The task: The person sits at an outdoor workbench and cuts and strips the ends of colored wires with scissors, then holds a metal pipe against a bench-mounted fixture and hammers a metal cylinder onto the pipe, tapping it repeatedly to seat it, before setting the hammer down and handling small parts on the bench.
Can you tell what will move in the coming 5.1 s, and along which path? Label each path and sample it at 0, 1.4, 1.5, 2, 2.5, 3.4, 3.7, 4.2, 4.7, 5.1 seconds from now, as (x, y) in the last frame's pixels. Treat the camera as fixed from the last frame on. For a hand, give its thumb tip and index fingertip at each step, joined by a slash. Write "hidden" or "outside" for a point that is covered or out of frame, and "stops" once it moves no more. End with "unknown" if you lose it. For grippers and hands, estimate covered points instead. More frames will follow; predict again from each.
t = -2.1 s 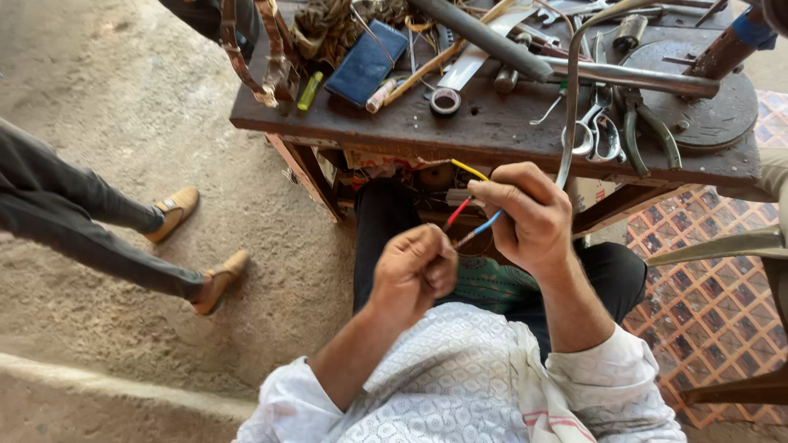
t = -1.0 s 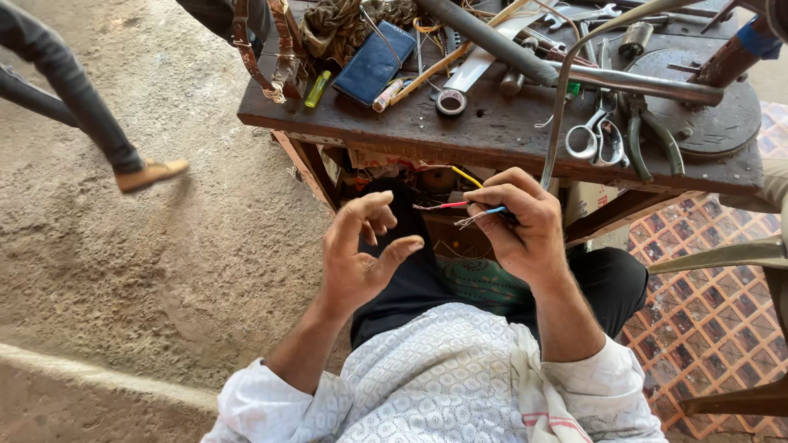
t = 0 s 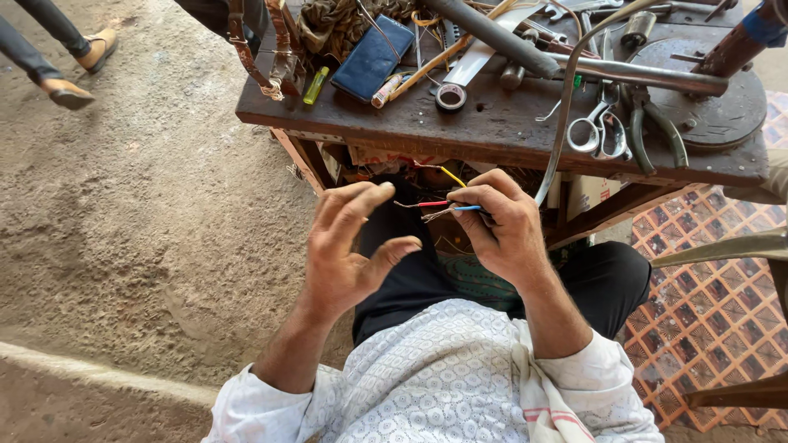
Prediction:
grey cable with red, yellow and blue wires: (563, 117) (547, 125) (548, 123) (535, 120) (529, 128) (519, 134) (511, 135) (516, 135) (517, 131) (508, 124)
left hand: (416, 245)/(385, 191) (425, 243)/(417, 231) (420, 246)/(418, 226) (408, 248)/(430, 258) (395, 205)/(413, 250) (410, 229)/(420, 260) (418, 248)/(410, 221) (401, 229)/(416, 259) (370, 221)/(405, 237) (415, 234)/(415, 238)
right hand: (454, 208)/(453, 194) (435, 231)/(433, 222) (435, 228)/(433, 219) (440, 217)/(446, 208) (431, 228)/(430, 220) (434, 237)/(431, 228) (426, 243)/(427, 239) (432, 238)/(434, 228) (440, 236)/(438, 230) (441, 227)/(438, 222)

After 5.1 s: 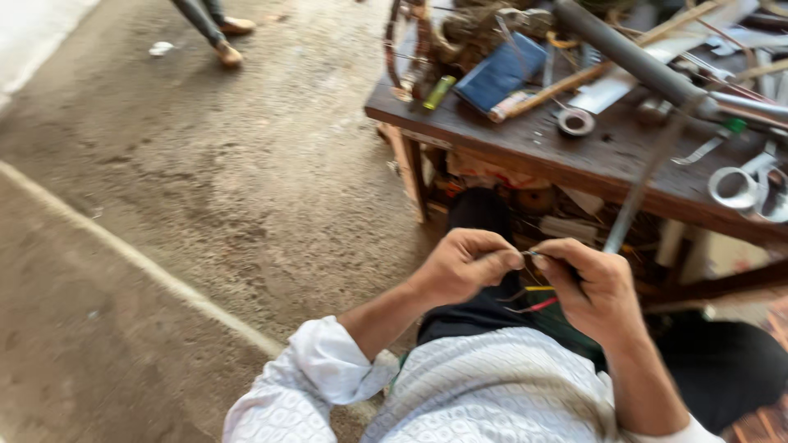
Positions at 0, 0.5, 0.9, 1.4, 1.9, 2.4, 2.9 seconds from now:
grey cable with red, yellow and blue wires: (653, 166) (650, 154) (645, 160) (660, 158) (659, 178) (659, 176) (662, 182)
left hand: (515, 260)/(513, 264) (505, 245)/(510, 277) (507, 261)/(496, 252) (514, 288)/(499, 282) (493, 232)/(514, 260) (518, 265)/(511, 260) (509, 267)/(507, 280)
right hand: (543, 258)/(540, 253) (539, 260)/(537, 249) (533, 261)/(528, 254) (534, 276)/(532, 271) (554, 271)/(553, 263) (546, 270)/(544, 265) (538, 272)/(541, 264)

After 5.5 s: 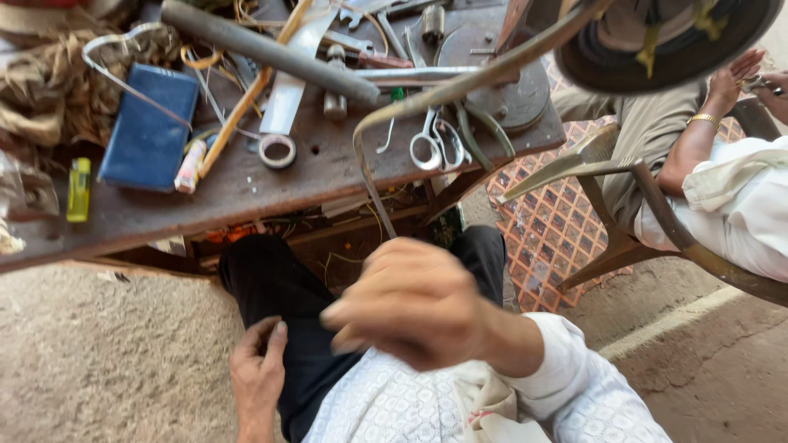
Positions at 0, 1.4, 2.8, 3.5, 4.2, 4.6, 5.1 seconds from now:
grey cable with red, yellow and blue wires: (359, 135) (357, 113) stops
shiny steel cylinder motor housing: (665, 37) (665, 37) outside outside (649, 27) (660, 44) (612, 50)
brass ring with screws: hidden outside outside (339, 105) (327, 171) (322, 155) (348, 97)
left hand: (281, 324)/(277, 318) outside outside (258, 92)/(293, 98) (299, 190)/(302, 181) (314, 168)/(309, 161) (359, 109)/(351, 106)

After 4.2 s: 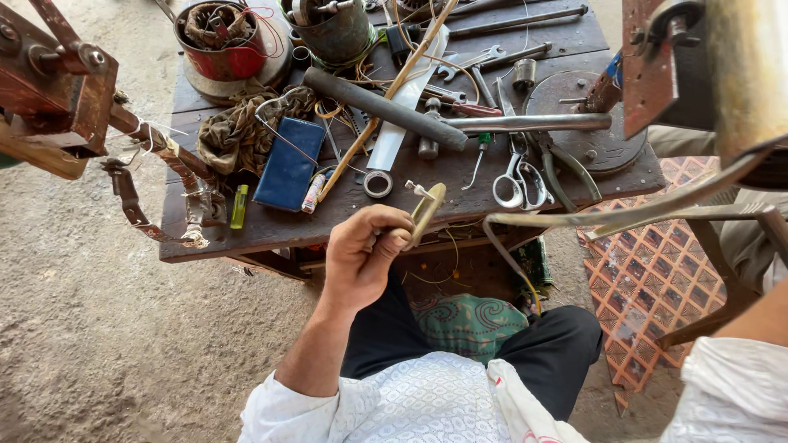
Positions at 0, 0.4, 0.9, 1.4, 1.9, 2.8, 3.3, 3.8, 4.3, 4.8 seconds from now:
grey cable with red, yellow and blue wires: (505, 219) (505, 219) (505, 219) (505, 219) (505, 219) (573, 267) (607, 291) (469, 222) stops
shiny steel cylinder motor housing: (778, 75) outside (752, 107) (744, 94) (756, 111) (721, 98) outside outside outside (735, 97)
brass ring with screws: (425, 214) (418, 197) (437, 145) (466, 80) (458, 96) stops
left hand: (404, 231)/(407, 224) (413, 209)/(410, 203) (454, 159)/(448, 157) (499, 75)/(490, 74) (478, 124)/(469, 101) (618, 289)/(642, 274) (563, 307)/(589, 275) (521, 218)/(531, 175) (525, 218)/(543, 187) (466, 193)/(472, 180)

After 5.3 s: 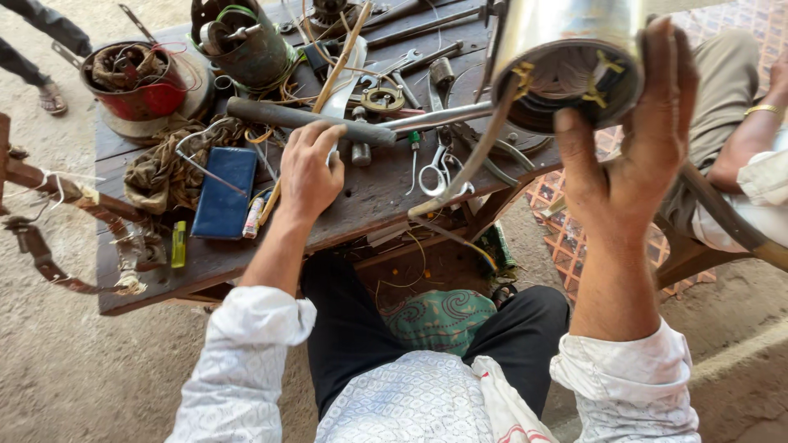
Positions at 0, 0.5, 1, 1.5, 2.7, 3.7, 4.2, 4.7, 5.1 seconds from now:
shiny steel cylinder motor housing: (569, 55) outside outside outside outside outside outside outside outside
dark grey metal pipe: (311, 121) (289, 104) (316, 246) (323, 275) (519, 234) (517, 243) (512, 237) (502, 234) (489, 255)
ball-peen hammer with steel handle: (425, 121) (425, 121) (411, 121) (456, 132) (785, 176) (648, 199) outside (653, 126) (577, 66)
left hand: (336, 151)/(344, 121) (319, 105)/(322, 88) (381, 362)/(374, 353) (395, 403)/(356, 385) (548, 419)/(539, 397) (582, 442)/(528, 397) (534, 437)/(534, 433) (539, 442)/(527, 431) (505, 428)/(503, 431)
right hand: (564, 115)/(656, 48) (516, 173)/(520, 165) (399, 127)/(394, 104) (442, 131)/(457, 122) (646, 187)/(687, 165) (616, 244)/(614, 218) (740, 129)/(768, 101) (633, 159)/(654, 163) (553, 88)/(595, 23)

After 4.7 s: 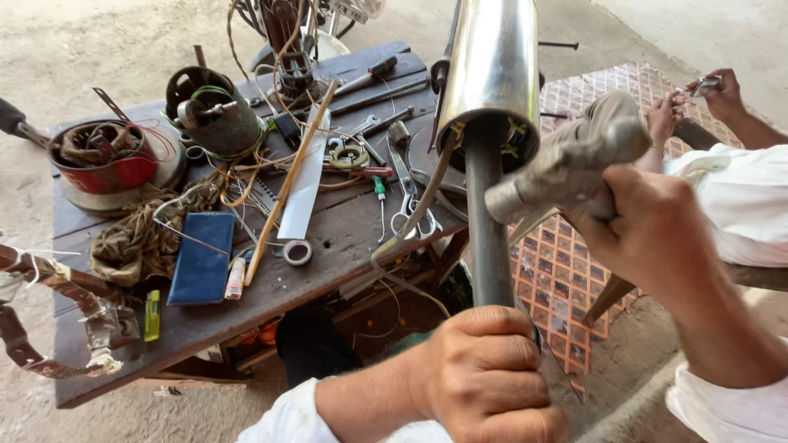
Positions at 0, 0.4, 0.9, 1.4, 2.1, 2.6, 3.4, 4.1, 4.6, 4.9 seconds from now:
dark grey metal pipe: (490, 258) (480, 279) (471, 263) (480, 277) (481, 301) (491, 294) (512, 278) (503, 293) (497, 293) (492, 287)
ball-peen hammer with steel handle: (585, 166) (529, 129) (558, 148) (554, 158) (581, 81) (577, 125) (584, 180) (580, 187) (543, 115) (558, 142)
left hand: (559, 413)/(547, 407) (524, 421)/(524, 423) (527, 417)/(517, 420) (531, 407)/(531, 419) outside unknown
right hand: (575, 191)/(590, 193) (511, 144)/(534, 100) (515, 171)/(534, 140) (572, 169)/(576, 133) (523, 143)/(567, 68) (535, 159)/(552, 124) (621, 175)/(636, 184) (600, 195)/(610, 187) (516, 153)/(539, 107) (512, 161)/(533, 137)

